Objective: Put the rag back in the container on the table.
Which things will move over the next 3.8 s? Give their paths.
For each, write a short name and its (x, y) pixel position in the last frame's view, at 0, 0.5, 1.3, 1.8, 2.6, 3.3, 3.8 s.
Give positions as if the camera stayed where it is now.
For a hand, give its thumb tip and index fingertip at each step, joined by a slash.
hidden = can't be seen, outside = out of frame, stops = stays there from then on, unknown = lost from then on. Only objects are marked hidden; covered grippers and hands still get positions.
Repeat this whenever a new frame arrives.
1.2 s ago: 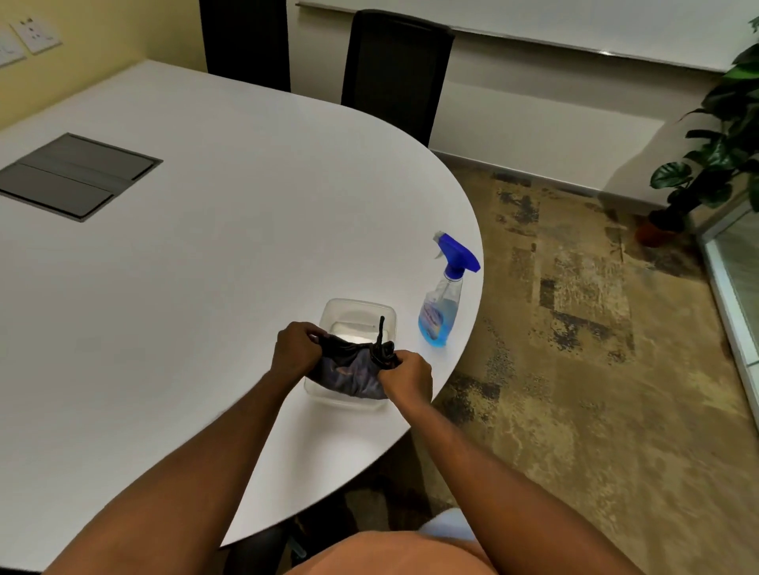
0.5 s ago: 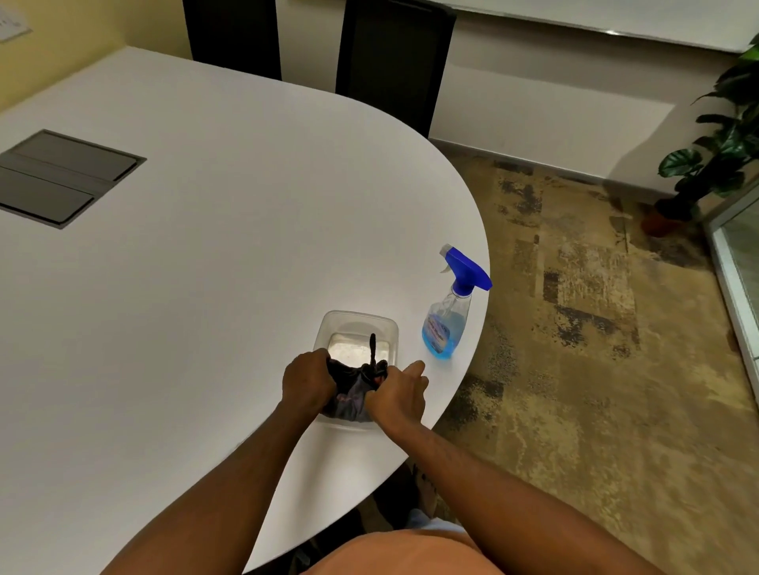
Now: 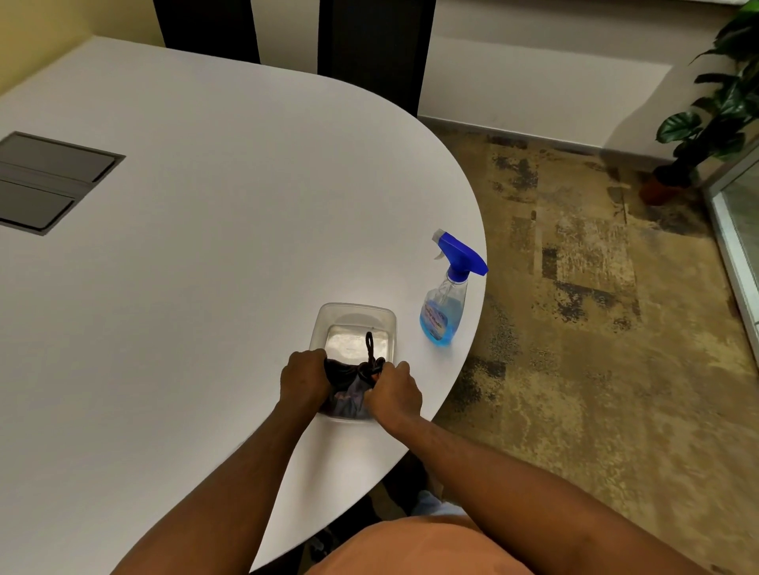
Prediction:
blue spray bottle: (447, 295) (447, 295) (447, 295) (448, 296) (365, 287) (348, 321) (351, 318)
left hand: (320, 376)/(322, 368) (317, 376)/(323, 374) (328, 334)/(328, 324) (327, 328)/(322, 325) (302, 332)/(312, 352) (305, 342)/(299, 336) (313, 346)/(308, 347)
right hand: (369, 389)/(382, 371) (368, 394)/(379, 375) (434, 311)/(470, 307) (434, 293)/(455, 288) (348, 293)/(366, 279) (335, 326)/(350, 306) (348, 337)/(376, 304)

